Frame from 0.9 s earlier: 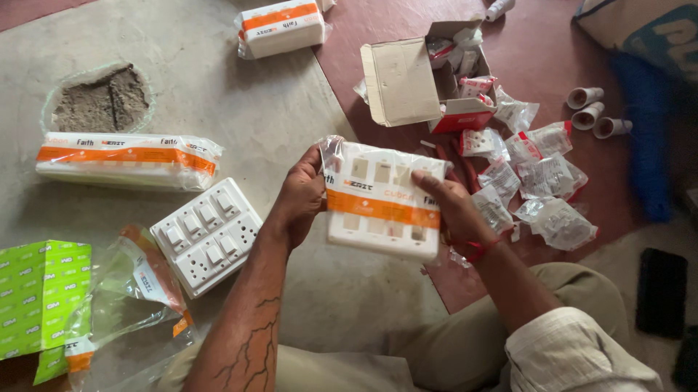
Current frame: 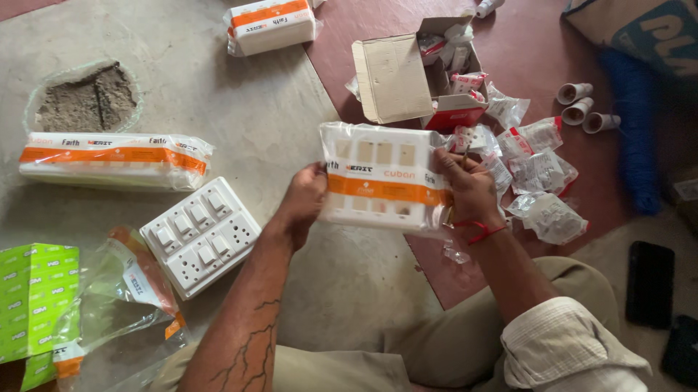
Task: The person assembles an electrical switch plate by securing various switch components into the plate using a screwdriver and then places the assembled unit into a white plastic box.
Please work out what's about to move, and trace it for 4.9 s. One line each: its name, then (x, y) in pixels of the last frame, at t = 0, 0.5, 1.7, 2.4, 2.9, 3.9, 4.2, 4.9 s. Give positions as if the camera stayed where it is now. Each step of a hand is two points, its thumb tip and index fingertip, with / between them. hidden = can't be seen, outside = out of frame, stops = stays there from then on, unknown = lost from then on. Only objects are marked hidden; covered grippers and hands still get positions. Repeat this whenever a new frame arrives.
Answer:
white switch plate with cutouts: (380, 177) (344, 179) (361, 202) (367, 191) (373, 196) (369, 193) (403, 141) (418, 153)
white plastic box base: (378, 189) (342, 195) (360, 213) (352, 199) (366, 205) (363, 204) (354, 198) (319, 182)
clear plastic wrapper with orange stripe: (386, 182) (506, 112) (358, 29) stops
yellow screwdriver: hidden hidden hidden (386, 191) (384, 190) (380, 187) (400, 199) (450, 229)
left hand: (330, 171)/(347, 166) (317, 157)/(308, 168) (331, 189)/(327, 202) (328, 164)/(339, 170) (330, 181)/(328, 153) (329, 182)/(330, 157) (312, 183)/(315, 154) (272, 172)/(255, 157)
right hand: (445, 153)/(438, 157) (586, 118)/(574, 109) (370, 216)/(371, 190) (376, 207)/(384, 190) (389, 202)/(385, 186) (384, 200)/(383, 183) (385, 182)/(384, 158) (405, 159)/(416, 182)

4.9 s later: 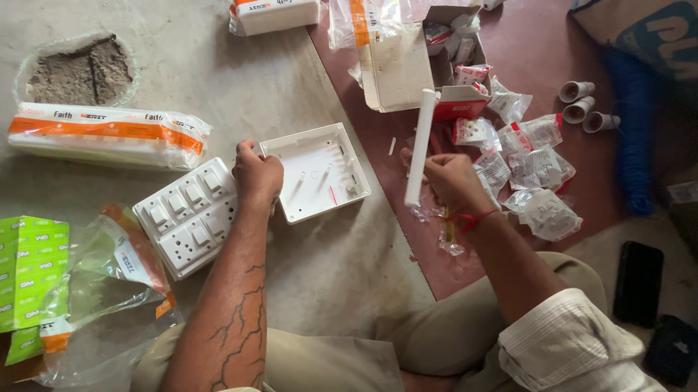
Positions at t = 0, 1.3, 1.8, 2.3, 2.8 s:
white switch plate with cutouts: (420, 148) (345, 150) (330, 145) (327, 134) (319, 126)
white plastic box base: (316, 172) (332, 189) stops
yellow screwdriver: (448, 225) (397, 210) stops
red-handled pliers: (458, 159) (458, 159) (449, 166) (473, 171) (517, 168)
small clear switch packet: (483, 203) (483, 203) (469, 236) (445, 257) (445, 257)
left hand: (269, 159)/(251, 143) (335, 155)/(337, 139) (321, 144)/(320, 133) (318, 135)/(319, 123) (311, 131)/(308, 122)
right hand: (407, 153)/(416, 177) (408, 176)/(428, 152) (444, 182)/(482, 163) (477, 171)/(467, 157) (544, 166)/(540, 157)

